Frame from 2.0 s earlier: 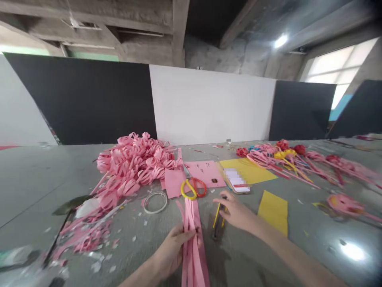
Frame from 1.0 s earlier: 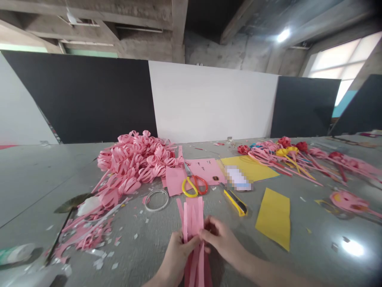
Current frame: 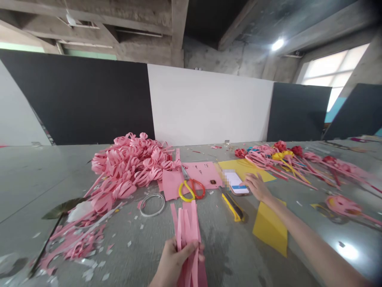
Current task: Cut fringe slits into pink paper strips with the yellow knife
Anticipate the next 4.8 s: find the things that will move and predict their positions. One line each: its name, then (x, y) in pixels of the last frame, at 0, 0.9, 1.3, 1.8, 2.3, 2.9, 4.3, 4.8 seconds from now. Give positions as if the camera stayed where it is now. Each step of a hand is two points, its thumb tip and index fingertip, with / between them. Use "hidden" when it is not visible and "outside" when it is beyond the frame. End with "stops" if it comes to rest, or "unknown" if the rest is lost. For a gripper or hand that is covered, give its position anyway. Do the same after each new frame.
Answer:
bundle of thin pink paper strips: (189, 249) (189, 257) (188, 256) (189, 254) (189, 255) (188, 257) (190, 257) (192, 257)
left hand: (198, 238)/(201, 246) (201, 242)/(200, 252) (192, 237)/(192, 245) (198, 244)/(195, 249) stops
right hand: (247, 180)/(242, 187) (196, 236)/(200, 242) (199, 232)/(203, 240) (195, 236)/(198, 244) (199, 234)/(203, 243) (196, 237)/(198, 243) (197, 238)/(192, 235) (201, 232)/(197, 234)

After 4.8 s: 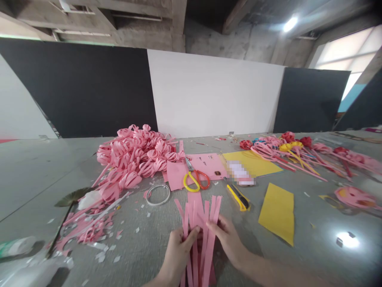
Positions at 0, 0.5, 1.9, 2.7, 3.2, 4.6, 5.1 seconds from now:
bundle of thin pink paper strips: (198, 243) (198, 244) (200, 244) (203, 244) (205, 245) (208, 245) (210, 248)
left hand: (202, 227)/(196, 242) (204, 231)/(194, 246) (200, 228)/(195, 243) (200, 227)/(196, 241) (204, 232)/(200, 246) (199, 231)/(201, 235) (205, 238)/(203, 254)
right hand: (207, 220)/(203, 222) (202, 226)/(200, 228) (204, 222)/(201, 226) (206, 220)/(207, 230) (202, 226)/(200, 230) (205, 224)/(203, 224) (202, 232)/(199, 231)

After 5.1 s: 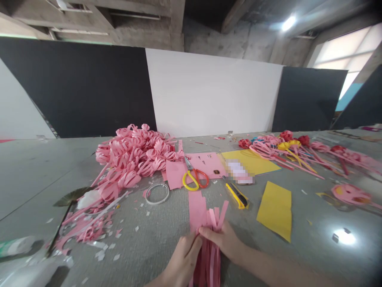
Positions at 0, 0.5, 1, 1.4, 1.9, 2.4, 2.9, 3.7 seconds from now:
bundle of thin pink paper strips: (209, 246) (210, 242) (207, 242) (203, 244) (205, 238) (206, 237) (206, 240) (206, 246)
left hand: (203, 236)/(202, 251) (214, 242)/(212, 241) (220, 268)/(212, 253) (212, 248)/(224, 266) (210, 232)/(218, 240) (206, 227)/(206, 237) (214, 237)/(210, 242) (218, 272)/(221, 268)
right hand: (200, 229)/(198, 229) (204, 216)/(201, 218) (205, 216)/(197, 215) (202, 220)/(196, 219) (205, 214)/(200, 216) (206, 215)/(207, 220) (203, 219)/(206, 224) unknown

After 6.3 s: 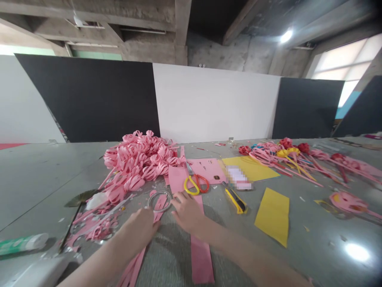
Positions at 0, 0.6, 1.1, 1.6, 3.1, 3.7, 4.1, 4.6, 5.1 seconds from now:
wide pink paper strip: (200, 239) (197, 226) (201, 229) stops
left hand: (161, 220)/(152, 222) (154, 238)/(160, 237) (196, 244)/(201, 231) (194, 240)/(198, 240) (191, 231)/(191, 233) (192, 232)/(193, 233) (192, 230)/(192, 233) (190, 231)/(192, 235) (197, 243)/(204, 231)
right hand: (173, 212)/(171, 207) (212, 236)/(207, 227) (212, 233)/(208, 232) (212, 234)/(208, 238) (211, 230)/(215, 231) (210, 230)/(212, 231) (209, 230)/(211, 232) (209, 229)/(215, 232) (210, 227)/(214, 232)

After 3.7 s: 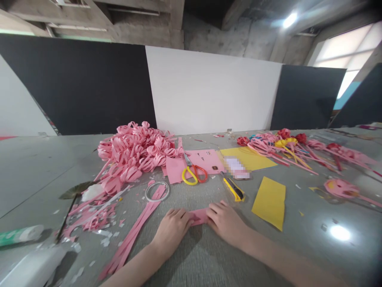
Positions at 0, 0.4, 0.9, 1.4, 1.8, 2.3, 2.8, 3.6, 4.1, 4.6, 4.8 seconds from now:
left hand: (191, 220)/(191, 221) (190, 218)/(190, 221) (188, 219)/(190, 223) (196, 230)/(202, 219) (193, 229)/(202, 218) (190, 230)/(202, 219) (190, 231)/(202, 221) (204, 249)/(208, 223) (206, 252)/(211, 223) stops
right hand: (208, 217)/(210, 219) (207, 217)/(208, 220) (207, 217)/(213, 219) (208, 214)/(212, 219) (210, 213)/(214, 218) (210, 214)/(214, 219) (213, 213)/(213, 218) (213, 215)/(219, 217) (218, 214)/(221, 216) (223, 215)/(224, 214) (227, 214)/(229, 214)

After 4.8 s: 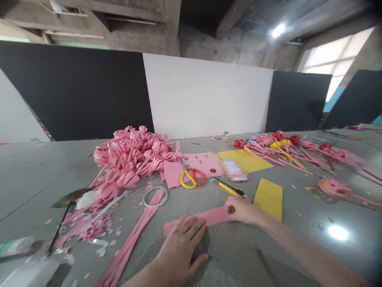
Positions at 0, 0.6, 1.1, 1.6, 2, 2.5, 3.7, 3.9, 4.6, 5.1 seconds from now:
left hand: (206, 258)/(212, 227) (206, 258)/(211, 226) (206, 259)/(211, 227) (190, 228)/(193, 232) (188, 227)/(191, 233) (186, 226)/(184, 232) (173, 233)/(163, 235) (169, 235)/(160, 238) (196, 234)/(199, 233) (191, 231)/(187, 232)
right hand: (227, 218)/(229, 217) (229, 218)/(235, 216) (233, 202)/(233, 202) (209, 224)/(211, 226) (205, 225)/(209, 226) (204, 224)/(211, 225) (204, 225)/(208, 222) (204, 225)/(209, 222) (207, 223)/(209, 223) (205, 225)/(209, 222)

